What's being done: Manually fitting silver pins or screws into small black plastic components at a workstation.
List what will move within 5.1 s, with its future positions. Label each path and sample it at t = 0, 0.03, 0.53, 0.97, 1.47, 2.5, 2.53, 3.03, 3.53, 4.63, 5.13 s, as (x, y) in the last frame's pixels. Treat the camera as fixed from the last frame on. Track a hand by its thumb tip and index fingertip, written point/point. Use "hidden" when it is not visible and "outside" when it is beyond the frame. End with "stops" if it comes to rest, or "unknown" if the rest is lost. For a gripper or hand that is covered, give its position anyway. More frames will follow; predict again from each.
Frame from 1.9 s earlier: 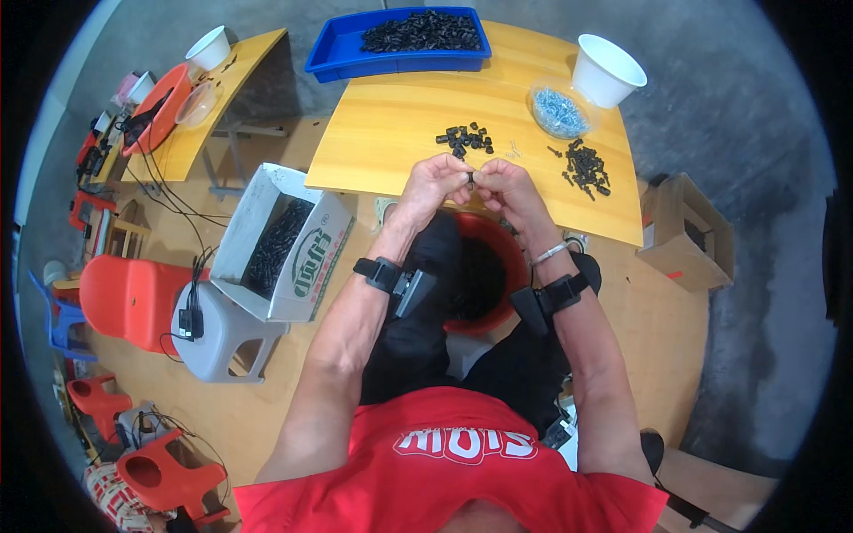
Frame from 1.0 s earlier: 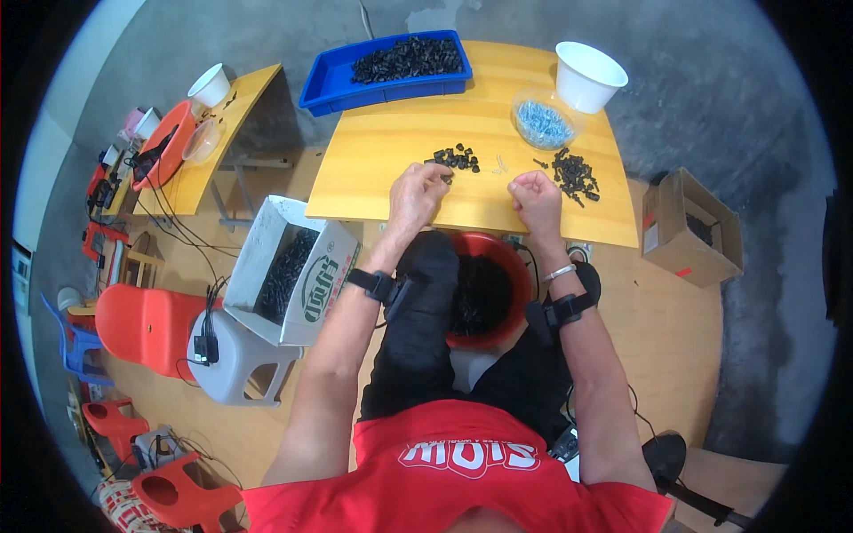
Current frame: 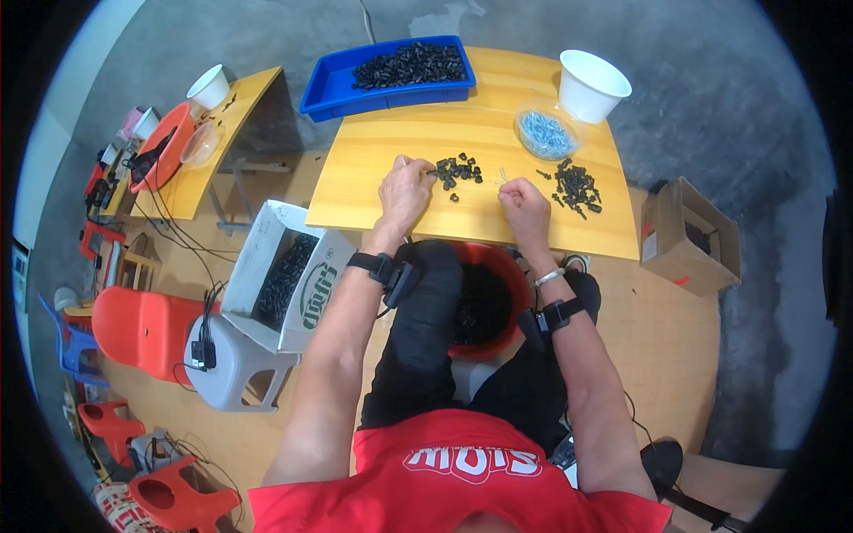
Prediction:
small black plastic housing: (432, 172) (431, 172) (430, 183) (471, 200) (478, 192) (475, 192) stops
small black plastic piece: (454, 197) (454, 197) (455, 197) hidden hidden hidden hidden hidden hidden (481, 188) (479, 190)
left hand: (433, 178)/(429, 168) (432, 179)/(428, 169) (434, 191)/(426, 183) (471, 207)/(465, 199) (479, 200)/(477, 189) (467, 190)/(469, 184) stops
right hand: (504, 195)/(508, 194) (503, 195)/(506, 194) (456, 202)/(463, 197) (504, 185)/(507, 182) (516, 181)/(518, 180) (484, 193)/(485, 191) stops

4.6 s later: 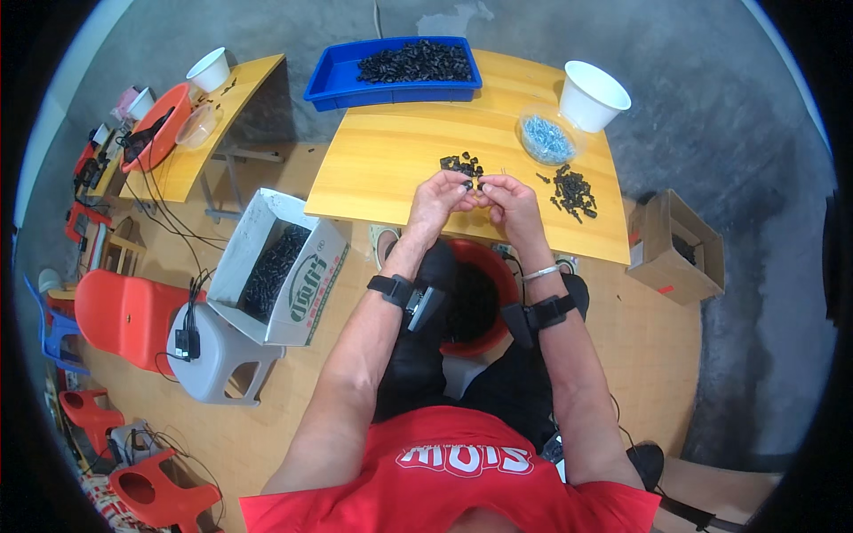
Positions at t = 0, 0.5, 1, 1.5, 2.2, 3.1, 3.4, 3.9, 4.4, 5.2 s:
small black plastic housing: hidden hidden hidden hidden hidden (447, 180) (449, 179) (451, 178) (458, 183) (470, 191)
left hand: (462, 186)/(467, 179) (465, 189)/(472, 183) (464, 188)/(472, 185) (467, 195)/(472, 194) (467, 199)/(471, 195) (451, 188)/(441, 177) (445, 187)/(441, 176) (455, 185)/(452, 174) (448, 170)/(444, 169) (463, 183)/(470, 185)
right hand: (485, 186)/(485, 182) (484, 186)/(481, 185) (482, 187)/(481, 187) (479, 196)/(481, 199) (484, 199)/(488, 203) (499, 184)/(506, 181) (500, 183)/(506, 184) (499, 193)/(504, 196) (505, 191)/(510, 196) (486, 194)/(483, 192)

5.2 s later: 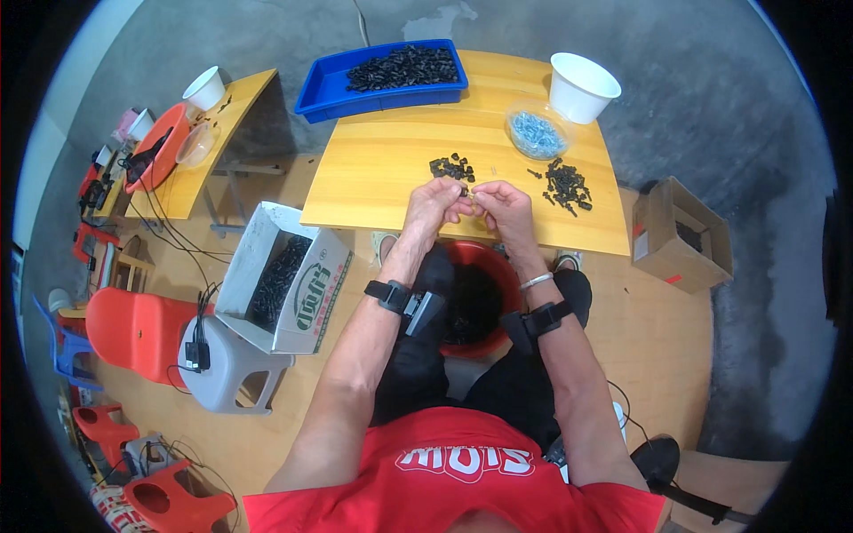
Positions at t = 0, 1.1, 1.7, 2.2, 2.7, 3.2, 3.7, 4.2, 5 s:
small black plastic housing: (462, 192) (432, 177) (460, 193) (466, 196) (463, 197) (464, 196) (465, 194) (464, 197) (466, 202)
left hand: (455, 185)/(462, 186) (420, 178)/(425, 173) (452, 186)/(460, 185) (458, 189)/(464, 190) stops
right hand: (478, 194)/(475, 192) (452, 189)/(455, 183) (476, 192)/(476, 192) (473, 192)/(475, 194) (468, 194)/(471, 196) (473, 195)/(471, 194) (474, 194)/(473, 193) (471, 197)/(471, 197) (472, 199)/(473, 200)

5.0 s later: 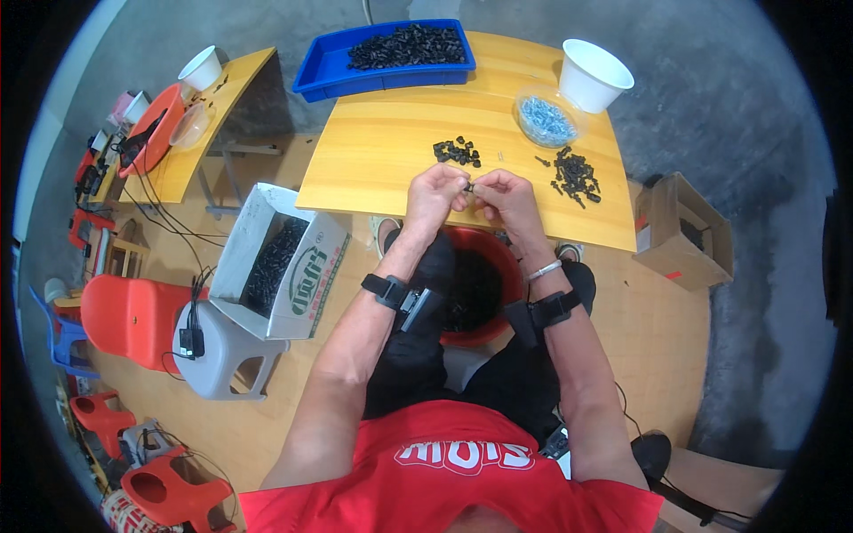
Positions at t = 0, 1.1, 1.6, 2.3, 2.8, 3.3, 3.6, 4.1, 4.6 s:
small black plastic housing: hidden hidden hidden hidden (437, 150) (431, 157) (457, 181) (460, 188) (444, 170)
left hand: (463, 178)/(465, 176) (484, 207)/(486, 202) (467, 197)/(474, 198) (427, 156)/(430, 140) (432, 156)/(435, 146) (425, 165)/(423, 157) (449, 179)/(454, 176) (454, 184)/(460, 181) (442, 170)/(447, 167)
right hand: (476, 186)/(477, 187) (497, 199)/(499, 194) (502, 195)/(502, 194) (504, 185)/(503, 184) (499, 163)/(502, 159) (508, 186)/(509, 180) (482, 184)/(482, 180) (466, 186)/(467, 186) (482, 176)/(482, 179)

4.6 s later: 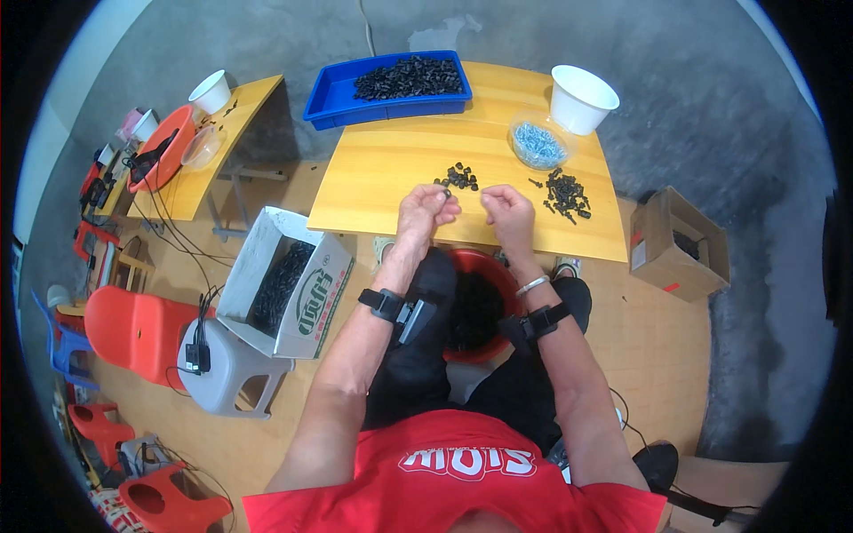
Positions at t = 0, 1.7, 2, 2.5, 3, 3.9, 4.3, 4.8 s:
small black plastic housing: (446, 193) (473, 206) (472, 212) (477, 214) hidden hidden hidden hidden
left hand: (444, 194)/(449, 191) (466, 204)/(473, 199) (467, 206)/(471, 202) (468, 212)/(473, 207) (476, 242)/(485, 231) (461, 204)/(457, 189) (462, 207)/(457, 189) (462, 199)/(451, 188)
right hand: (481, 198)/(481, 201) (482, 203)/(484, 205) (477, 206)/(479, 208) (488, 207)/(490, 212) (507, 206)/(511, 214) (504, 207)/(506, 211) (509, 191)/(510, 188) (542, 182)/(543, 183)

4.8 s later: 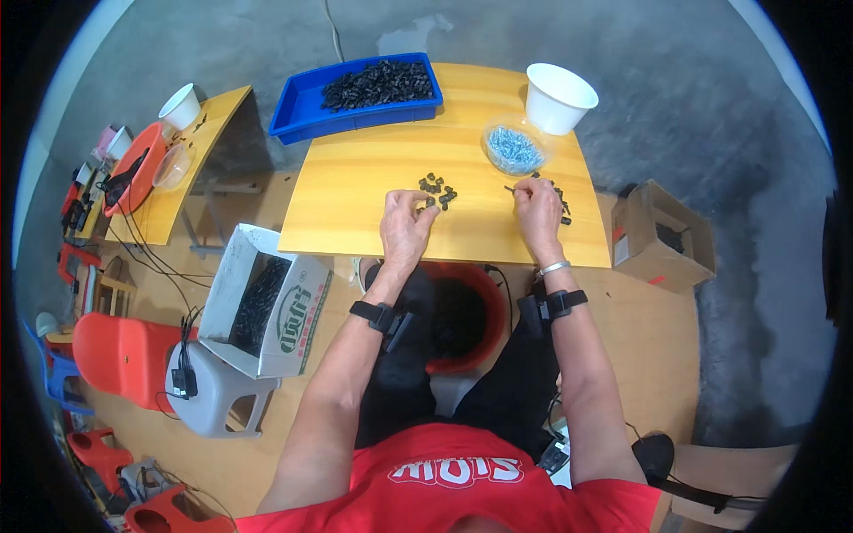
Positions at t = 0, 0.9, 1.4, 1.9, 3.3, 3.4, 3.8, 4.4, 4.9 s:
small black plastic housing: (431, 201) (431, 205) (432, 206) (431, 205) (436, 204) (445, 211) (450, 219) (453, 225) (454, 226)
bunch of silver screws: hidden hidden (513, 147) (486, 203) stops
left hand: (436, 212)/(424, 200) (435, 213)/(425, 202) (436, 215)/(424, 204) (435, 212)/(424, 202) (432, 210)/(433, 195) (444, 216)/(447, 203) (451, 225)/(453, 211) (454, 231)/(456, 216) (454, 232)/(455, 218)
right hand: (519, 189)/(520, 190) (512, 164)/(506, 146) (515, 147)/(515, 144) (485, 206)/(485, 201) (505, 226)/(506, 228) (501, 221)/(500, 225) (479, 213)/(476, 217) (459, 220)/(460, 223) (461, 222)/(463, 221)

